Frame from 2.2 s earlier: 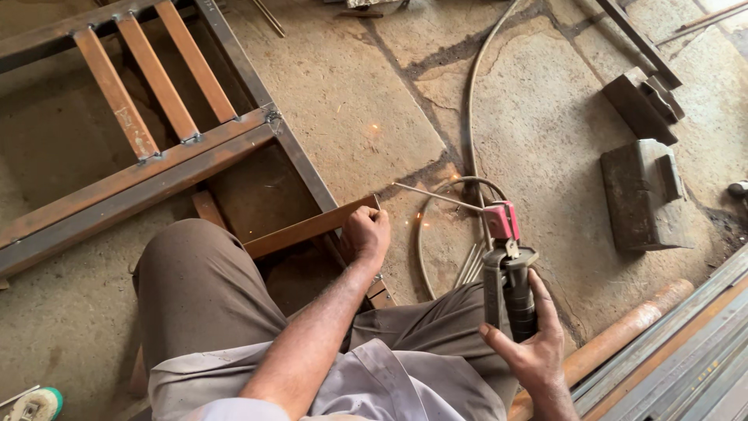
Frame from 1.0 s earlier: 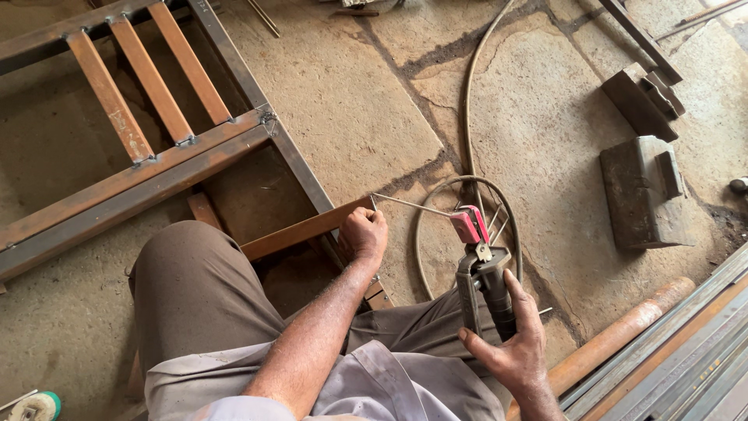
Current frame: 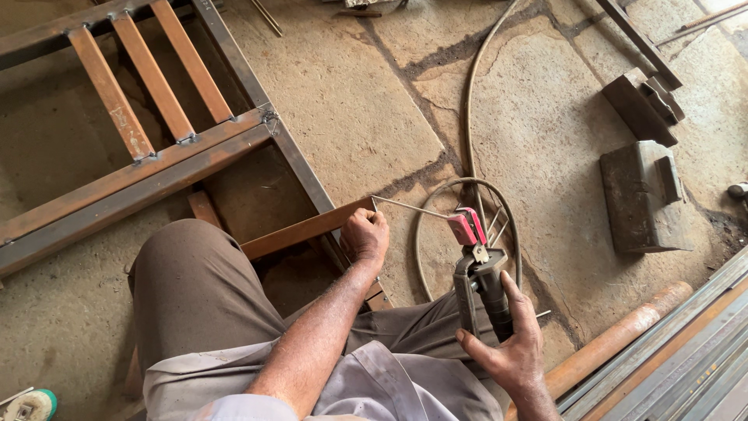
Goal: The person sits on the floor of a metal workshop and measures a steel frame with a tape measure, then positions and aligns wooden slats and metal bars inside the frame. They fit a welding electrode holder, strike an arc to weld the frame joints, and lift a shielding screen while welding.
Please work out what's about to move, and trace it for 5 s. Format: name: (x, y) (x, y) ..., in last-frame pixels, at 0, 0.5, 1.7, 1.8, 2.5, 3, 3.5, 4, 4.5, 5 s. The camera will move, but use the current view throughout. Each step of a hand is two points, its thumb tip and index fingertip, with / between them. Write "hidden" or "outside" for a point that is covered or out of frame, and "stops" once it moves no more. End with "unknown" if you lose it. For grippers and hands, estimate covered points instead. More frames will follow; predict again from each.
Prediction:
welding electrode holder with red jaws: (484, 276) (479, 277) (480, 264) (481, 263) (487, 259) (484, 261) (483, 264) (487, 259) (484, 261) (480, 262)
left hand: (377, 213)/(377, 223) (377, 214)/(378, 224) (377, 214)/(378, 223) (376, 214)/(377, 221) (362, 220)/(358, 229) (362, 222)/(359, 228) (323, 220)/(326, 227) (297, 223)/(294, 229) stops
right hand: (460, 333)/(506, 273) (457, 333)/(501, 272) (462, 326)/(502, 259) (463, 327)/(504, 259) (469, 319)/(513, 255) (465, 323)/(509, 260) (461, 325)/(505, 260) (467, 319)/(508, 256) (462, 324)/(506, 259) (461, 325)/(503, 260)

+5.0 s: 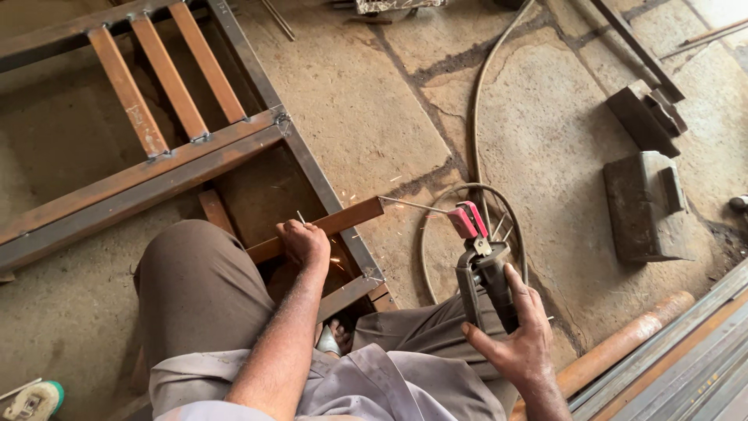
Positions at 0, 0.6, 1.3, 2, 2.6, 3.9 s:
welding electrode holder with red jaws: (487, 265) (486, 268) (500, 262) (511, 276) (498, 269) (492, 269)
left hand: (307, 223)/(301, 229) (306, 224)/(300, 228) (306, 221)/(300, 226) (384, 219)/(381, 225) (386, 212)/(383, 222) (387, 212)/(384, 222)
right hand: (467, 327)/(510, 264) (465, 328)/(512, 267) (484, 311)/(515, 260) (483, 335)/(528, 280) (474, 329)/(520, 271) (470, 327)/(513, 266)

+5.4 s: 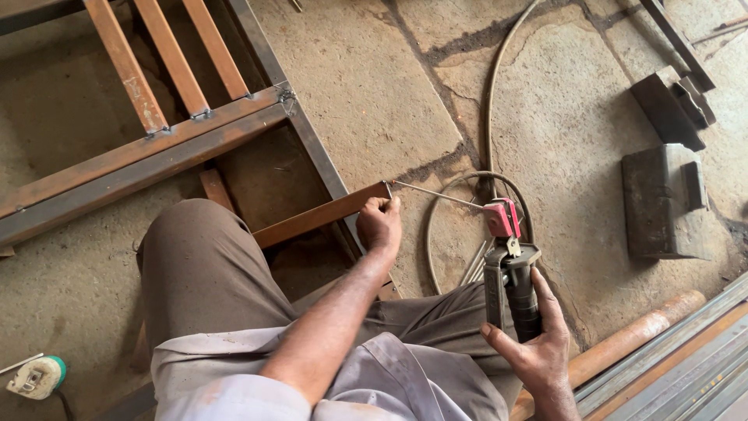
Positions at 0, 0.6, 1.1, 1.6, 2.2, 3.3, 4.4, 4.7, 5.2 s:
welding electrode holder with red jaws: (513, 267) (517, 271) (514, 268) (520, 268) (516, 264) (595, 346) stops
short rusty square steel tube: (320, 216) (321, 216) (321, 218) (322, 217) (320, 217) (298, 209) (304, 218) stops
left hand: (396, 200)/(391, 211) (394, 203)/(364, 190) (389, 202)/(361, 188) (388, 198)/(356, 196) (391, 203)/(358, 200) (304, 227)/(295, 204) (316, 230)/(310, 208) stops
right hand: (485, 327)/(534, 270) (486, 331)/(533, 275) (484, 331)/(533, 273) (489, 327)/(538, 273) (484, 325)/(531, 271) (606, 352)/(591, 350) (463, 389)/(467, 387) (470, 375)/(474, 376) (473, 357)/(476, 359)

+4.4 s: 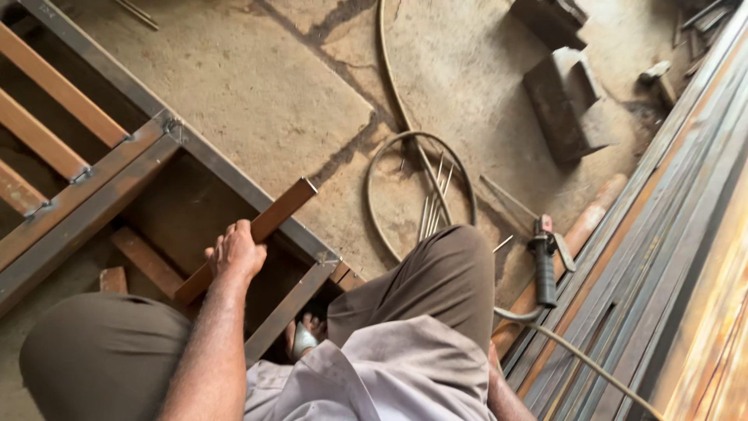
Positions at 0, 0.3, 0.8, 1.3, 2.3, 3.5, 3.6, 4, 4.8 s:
short rusty square steel tube: (245, 241) (248, 240) (248, 242) (239, 244) (239, 239) (176, 260) (172, 272) (183, 288) (191, 317)
long thin rusty metal rod: (537, 260) (537, 260) (537, 260) (537, 260) (502, 245) (582, 183) (592, 165) (600, 188) outside
left hand: (262, 247)/(248, 229) (262, 246)/(251, 229) (257, 248)/(252, 229) (255, 251)/(242, 226) (236, 255)/(235, 233) (189, 293)/(153, 269) (188, 300)/(153, 280) (203, 315)/(159, 302) (211, 329)/(176, 292)
right hand: (455, 338)/(459, 335) (457, 323)/(462, 322) (455, 306)/(459, 306) (459, 316)/(463, 315) (476, 268)/(478, 259) (558, 163)/(572, 154) (564, 152)/(578, 144) (570, 167)/(563, 175) (380, 283)/(360, 251)

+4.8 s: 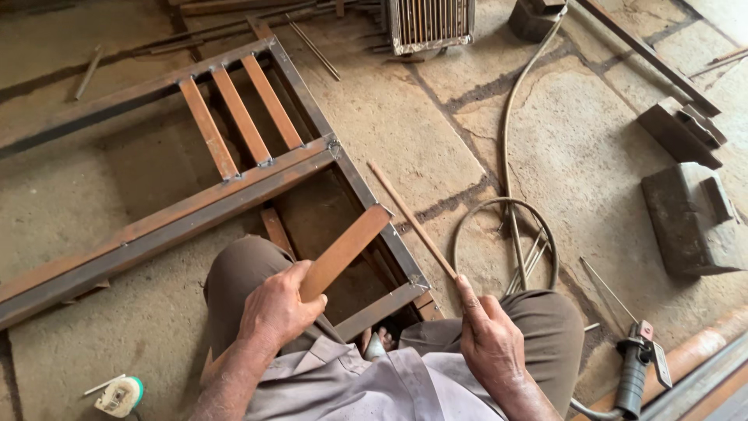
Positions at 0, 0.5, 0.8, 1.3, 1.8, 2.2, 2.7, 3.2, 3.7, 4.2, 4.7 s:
short rusty square steel tube: (311, 283) (309, 283) (309, 285) (307, 285) (305, 284) (302, 283) (303, 302) (300, 309) (270, 285) (308, 246) (372, 265)
long thin rusty metal rod: (450, 271) (453, 288) (456, 281) (464, 284) (463, 287) (466, 286) (493, 295) (480, 319) (437, 200) (442, 158) (442, 158)
left hand: (322, 298)/(306, 260) (322, 299)/(307, 261) (320, 302)/(309, 266) (318, 300)/(308, 265) (319, 299)/(310, 263) (318, 300)/(310, 267) (314, 319)/(312, 278) (308, 329)/(311, 280) (273, 301)/(282, 263) (314, 264)/(317, 231) (392, 280)/(365, 257)
right hand: (467, 313)/(459, 276) (465, 320)/(455, 281) (470, 317)/(461, 280) (471, 315)/(467, 281) (475, 318)/(469, 283) (477, 321)/(472, 286) (495, 323)/(496, 293) (469, 323)/(470, 306) (455, 238)/(461, 216) (380, 304)/(373, 283) (368, 324)/(363, 300)

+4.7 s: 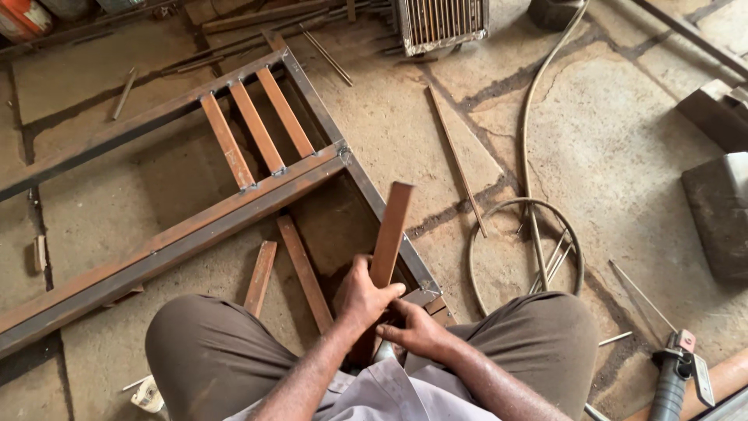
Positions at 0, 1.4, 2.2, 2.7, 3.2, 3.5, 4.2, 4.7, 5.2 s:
welding electrode holder with red jaws: (676, 375) (675, 379) hidden hidden hidden (514, 268) (515, 276) stops
short rusty square steel tube: (381, 271) (360, 258) (361, 240) (352, 204) (346, 208) stops
left hand: (400, 286)/(374, 263) (361, 270)/(359, 247) (353, 249)/(361, 235) (352, 207)/(358, 200) stops
right hand: (377, 329)/(374, 305) (674, 361)/(707, 375) unknown

